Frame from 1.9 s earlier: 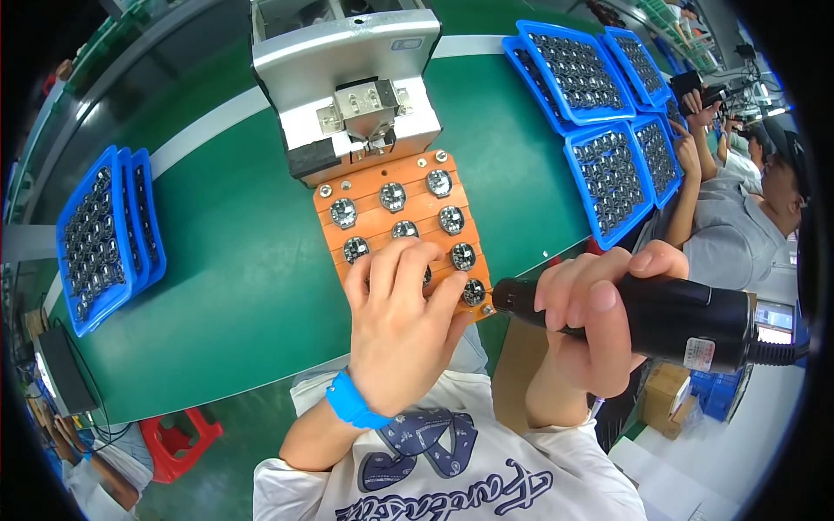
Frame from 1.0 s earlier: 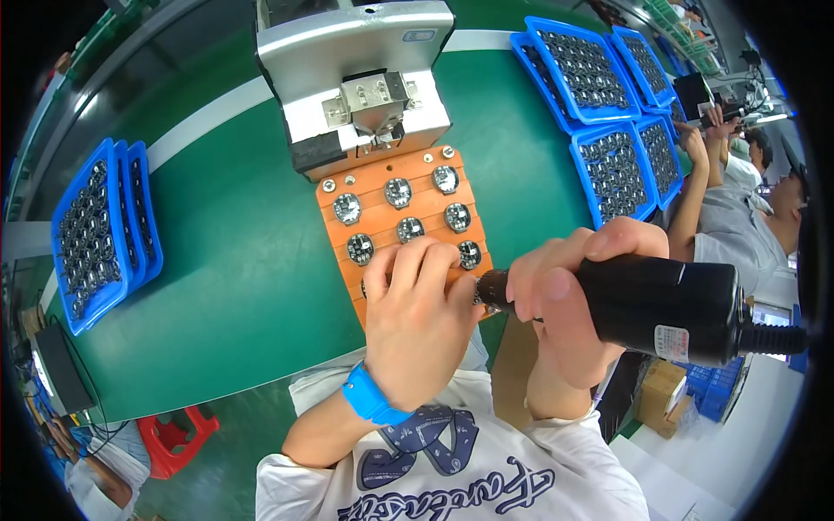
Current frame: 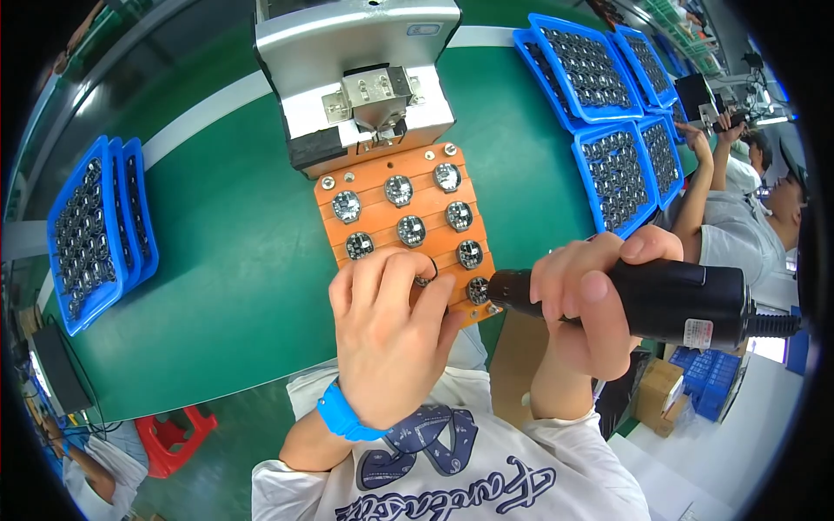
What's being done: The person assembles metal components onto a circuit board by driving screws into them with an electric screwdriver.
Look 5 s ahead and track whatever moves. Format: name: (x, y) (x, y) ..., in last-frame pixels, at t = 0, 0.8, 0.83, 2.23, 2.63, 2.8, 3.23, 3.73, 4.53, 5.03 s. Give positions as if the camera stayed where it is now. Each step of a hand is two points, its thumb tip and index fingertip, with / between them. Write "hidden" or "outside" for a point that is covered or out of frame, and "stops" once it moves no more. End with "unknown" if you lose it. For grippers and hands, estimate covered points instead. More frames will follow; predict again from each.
black electric screwdriver: (632, 300) (629, 288) (629, 289) outside (684, 180) (673, 301) (641, 309) (643, 314) (630, 335) (670, 339)
left hand: (447, 321)/(445, 289) (466, 321)/(463, 286) (466, 320)/(464, 286) (446, 319)/(447, 284) (443, 318)/(441, 279) (454, 322)/(458, 282) (470, 317)/(476, 280) (470, 314)/(474, 283) (470, 313)/(473, 291) (407, 319)/(410, 278)
right hand: (596, 274)/(634, 230) (562, 271)/(615, 215) (558, 270)/(610, 215) outside (649, 132)/(653, 50) (654, 275)/(682, 213) (603, 283)/(641, 242) (610, 299)/(649, 256) (570, 309)/(613, 293) (675, 352)/(704, 305)

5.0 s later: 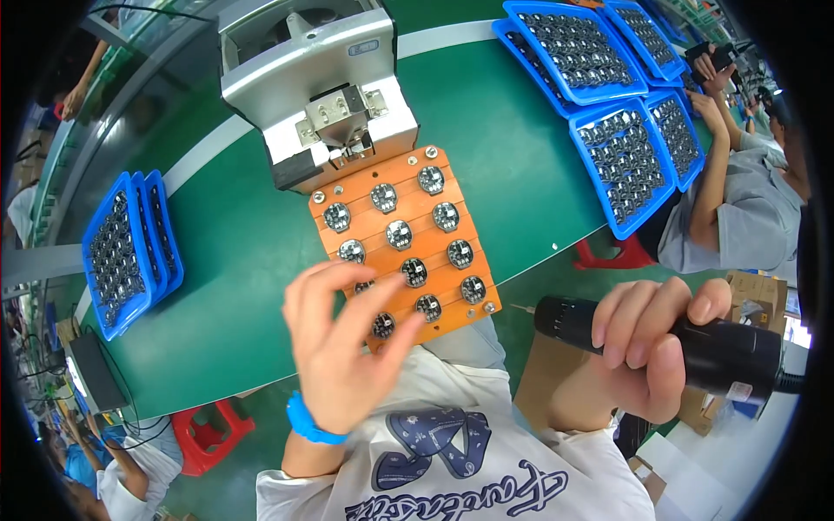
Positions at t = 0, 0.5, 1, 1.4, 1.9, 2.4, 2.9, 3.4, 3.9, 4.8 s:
black electric screwdriver: (665, 344) (620, 295) (592, 262) (603, 258) (612, 256) (607, 247) (614, 270) (632, 295) (622, 299) (613, 322)
left hand: (401, 322)/(394, 283) (327, 316)/(311, 292) (345, 325)/(336, 300) (349, 331)/(339, 300) (338, 330)/(322, 299) (361, 386)/(331, 351) (337, 290)/(335, 275) (364, 231)/(371, 216) (363, 233)/(368, 221) (364, 218)/(366, 204)
right hand: (667, 361)/(709, 301) (644, 309)/(669, 249) (626, 275)/(647, 215) (644, 295)/(651, 224) (652, 307)/(649, 264) (574, 299)/(568, 216) (585, 300)/(585, 237) (590, 325)/(599, 262) (570, 334)/(582, 270) (560, 353)/(576, 292)

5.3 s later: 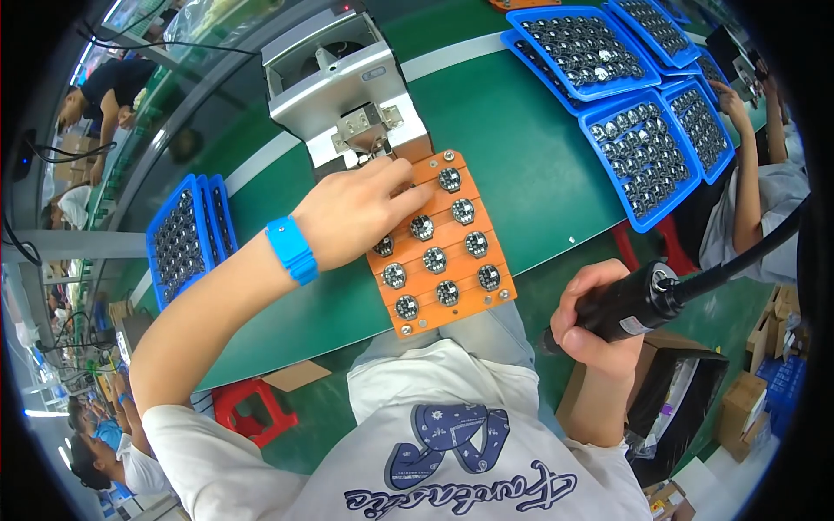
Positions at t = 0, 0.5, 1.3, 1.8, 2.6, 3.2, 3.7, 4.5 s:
black electric screwdriver: (616, 310) (618, 308) (610, 309) (605, 309) (599, 304) (596, 305) (595, 312) (594, 287)
left hand: (389, 215)/(415, 193) (390, 216)/(416, 193) (398, 221)/(412, 206) (400, 218)/(409, 204) (294, 55)/(284, 51) (357, 187)/(357, 173) (394, 215)/(407, 196) (366, 346)/(379, 346)
right hand: (560, 339)/(579, 280) (557, 339)/(576, 282) (545, 342)/(565, 286) (540, 345)/(560, 288) (536, 337)/(557, 282) (540, 333)/(561, 281) (532, 341)/(555, 289) (535, 299)/(554, 246)

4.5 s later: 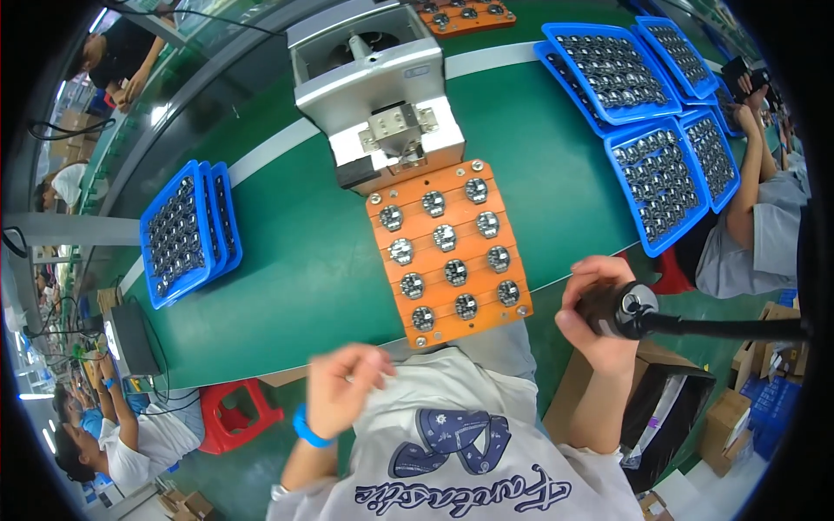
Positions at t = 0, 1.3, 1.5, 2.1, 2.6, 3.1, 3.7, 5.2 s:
black electric screwdriver: (612, 310) (595, 303) (588, 305) (568, 313) (542, 311) (595, 357) (635, 358) (616, 340)
orange fixture board with round components: (448, 254) (311, 306) (244, 270) (245, 80) (225, 110) stops
blue tray of metal components: (611, 72) (611, 72) (611, 72) (611, 72) (611, 72) (599, 64) (623, 63) (249, 328)
left hand: (377, 354)/(389, 353) (257, 372)/(282, 342) (183, 341)/(200, 301) (213, 101)/(226, 84) (212, 120)/(213, 109) (575, 72)/(562, 87) (590, 69)/(580, 78) (204, 350)/(205, 355)
right hand: (555, 317)/(578, 267) (532, 320)/(552, 279) (533, 323)/(553, 282) (521, 335)/(539, 302) (501, 340)/(517, 302) (550, 393)/(571, 346) (593, 377)/(613, 326) (603, 371)/(587, 311)

